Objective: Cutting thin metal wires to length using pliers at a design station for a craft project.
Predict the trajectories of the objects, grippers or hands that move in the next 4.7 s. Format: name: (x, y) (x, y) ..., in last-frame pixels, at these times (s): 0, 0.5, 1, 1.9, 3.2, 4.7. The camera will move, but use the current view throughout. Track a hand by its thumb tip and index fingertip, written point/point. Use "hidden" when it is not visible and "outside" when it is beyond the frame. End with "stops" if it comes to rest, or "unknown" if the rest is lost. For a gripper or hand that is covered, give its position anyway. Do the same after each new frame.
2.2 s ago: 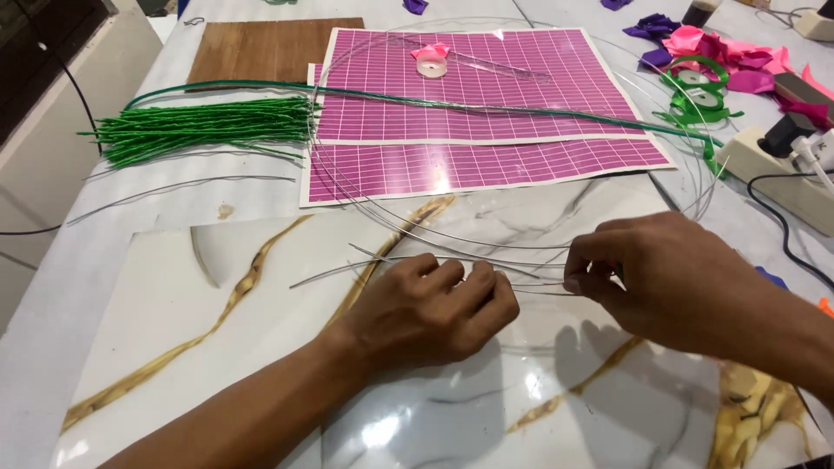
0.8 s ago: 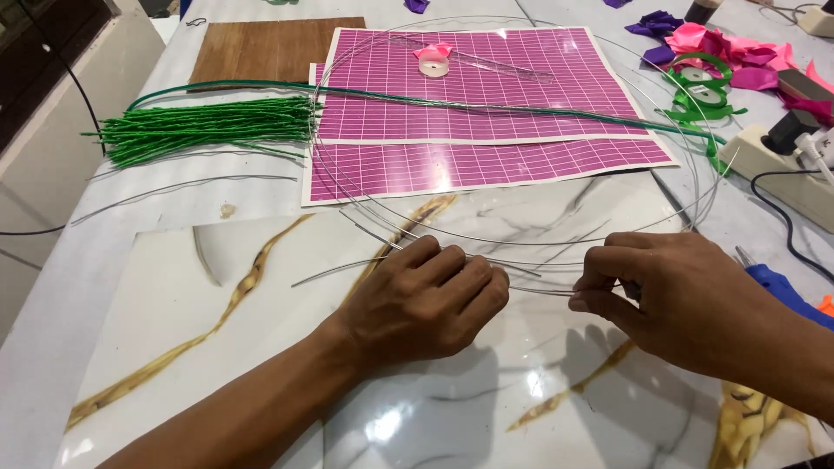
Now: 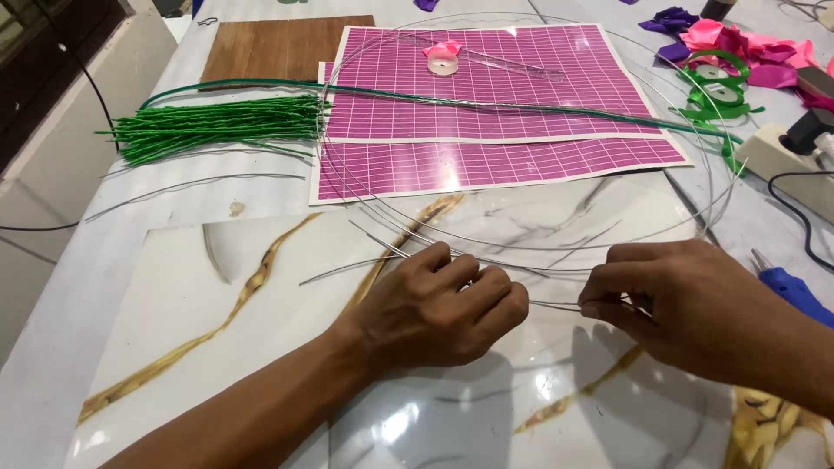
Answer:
short silver wire piece: (463, 284) (475, 257) (499, 220) (475, 209) (485, 225) (434, 265)
left hand: (502, 270)/(502, 294) (472, 245)/(465, 236) (405, 177)/(417, 174) (382, 163)/(368, 128) (403, 181)/(398, 171) (489, 259)/(488, 274)
right hand: (585, 309)/(588, 312) (596, 277)/(587, 276) (609, 243)/(609, 245) (588, 241)/(601, 247) (586, 247)/(579, 241) (545, 274)/(541, 270)

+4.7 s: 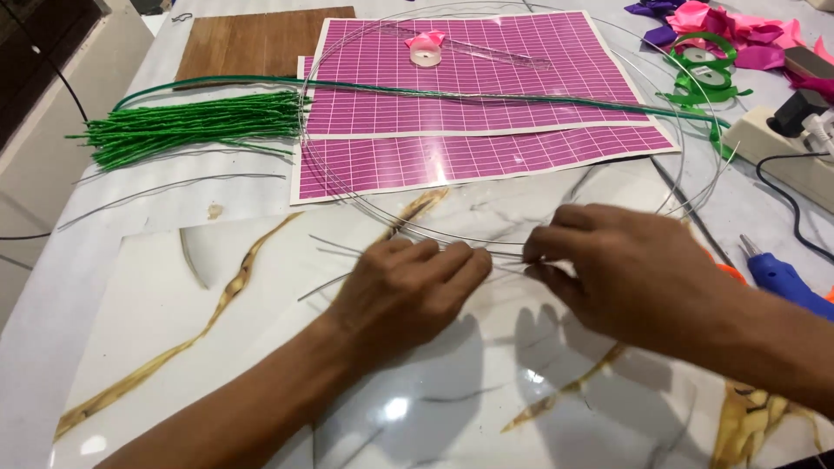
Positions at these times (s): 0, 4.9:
short silver wire piece: (420, 261) (379, 276)
left hand: (475, 253)/(474, 268) (479, 283)/(463, 286)

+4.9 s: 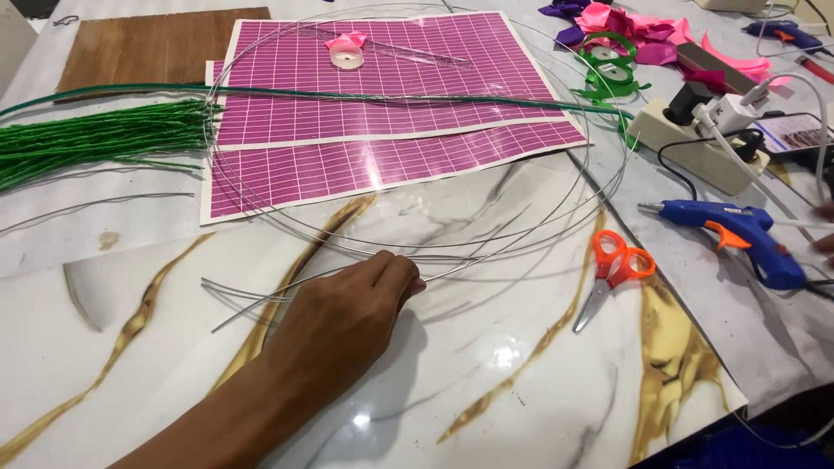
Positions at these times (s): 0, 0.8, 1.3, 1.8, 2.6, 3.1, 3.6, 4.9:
orange and black pliers: hidden hidden hidden (650, 253) (564, 269) (572, 295) (572, 287) (525, 215)
short silver wire piece: (310, 292) (315, 291) (318, 293) (319, 301) stops

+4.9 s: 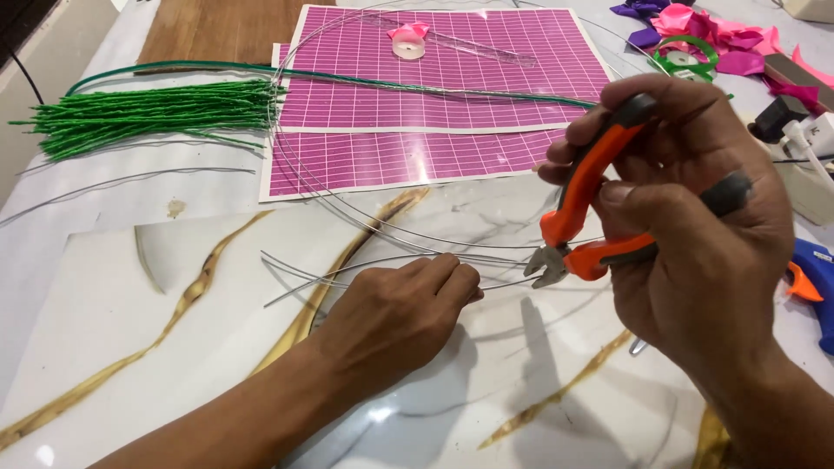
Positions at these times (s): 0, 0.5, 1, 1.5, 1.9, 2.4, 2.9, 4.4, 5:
orange and black pliers: (602, 219) (590, 233) (584, 233) (589, 236) (580, 236) stops
large coil of thin silver wire: (477, 135) (480, 136) (482, 137) (484, 137) (481, 137) (480, 137) (481, 136) (494, 132) (494, 132)
short silver wire piece: (371, 287) (374, 287) (373, 287) (373, 290) (373, 290) (371, 290) (363, 291) (395, 284) (325, 257)
left hand: (477, 286)/(451, 297) (478, 285)/(455, 298) (480, 289)/(455, 298) (480, 290)/(457, 301) (476, 293)/(458, 301) (478, 292)/(456, 302) (464, 280)/(458, 304) (470, 280)/(454, 296) (416, 245)/(410, 253)
right hand: (616, 207)/(613, 106) (603, 218)/(595, 132) (593, 207)/(588, 130) (584, 160)/(596, 143) (587, 160)/(584, 142) (577, 168)/(573, 128) (581, 167)/(575, 108) (593, 129)/(556, 137) (583, 135)/(537, 131)

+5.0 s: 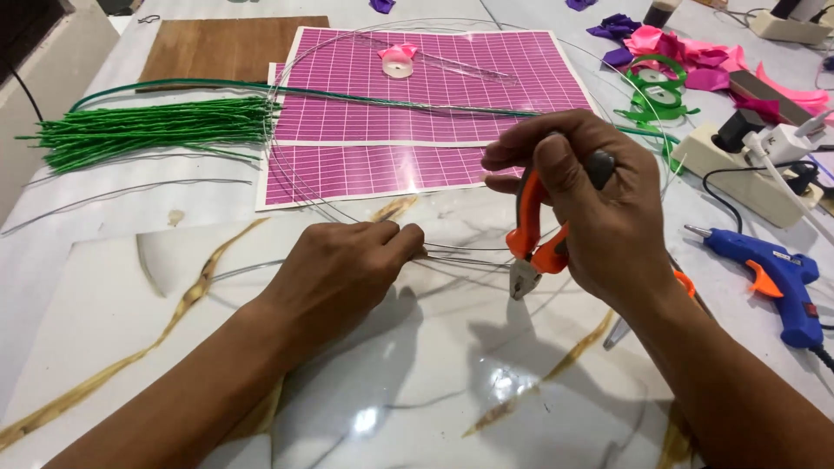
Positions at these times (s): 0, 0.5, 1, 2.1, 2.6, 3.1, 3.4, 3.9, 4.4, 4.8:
orange and black pliers: (545, 228) (548, 228) (548, 228) (566, 227) (610, 216) (563, 237) (547, 295) (661, 120) hidden hidden
short silver wire piece: (319, 261) (317, 261) (319, 267) (317, 228) (314, 233) (342, 256) (337, 259) stops
left hand: (405, 248)/(399, 256) (412, 253)/(383, 266) (420, 261)/(385, 268) (389, 204)/(383, 187) (360, 196)/(382, 187) (384, 257)/(399, 255) (386, 253)/(395, 257) (378, 256)/(395, 257) (374, 249)/(390, 258) (380, 245)/(391, 258)
right hand: (545, 144)/(509, 142) (557, 145)/(520, 141) (557, 146)/(518, 142) (599, 135)/(559, 155) (657, 102)/(642, 92) (585, 161)/(548, 147) (542, 239)/(505, 179) (561, 164)/(557, 162) (671, 199)/(631, 192) (689, 192)/(627, 181)

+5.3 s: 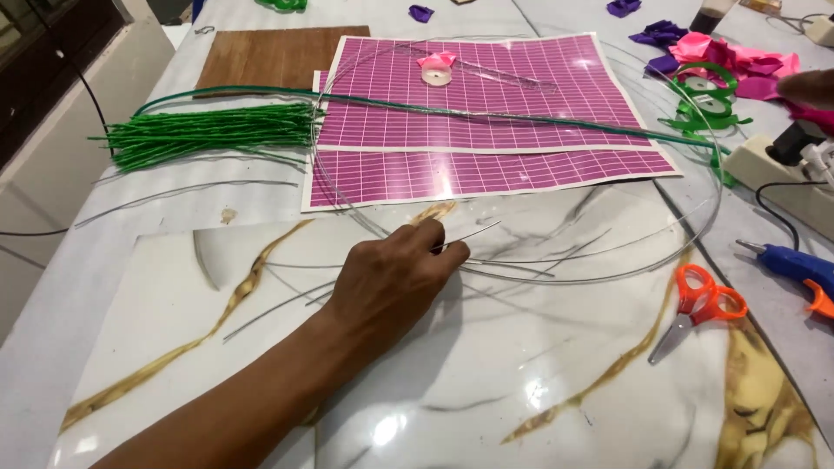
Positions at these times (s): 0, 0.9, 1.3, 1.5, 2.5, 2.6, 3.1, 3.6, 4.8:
left hand: (420, 248)/(441, 260) (459, 250)/(455, 241) (426, 250)/(451, 254) (422, 253)/(450, 256) (536, 368)/(563, 274) (521, 338)/(553, 275) (533, 316)/(514, 300) (526, 309)/(491, 309) (530, 309)/(502, 314)
right hand: (765, 90)/(775, 77) (553, 252)/(539, 245) (689, 256)/(679, 247) (716, 258)/(705, 251) (704, 263)/(688, 268) (700, 268)/(688, 273) (702, 272)/(674, 264) (733, 242)/(711, 231) (755, 244)/(742, 227)

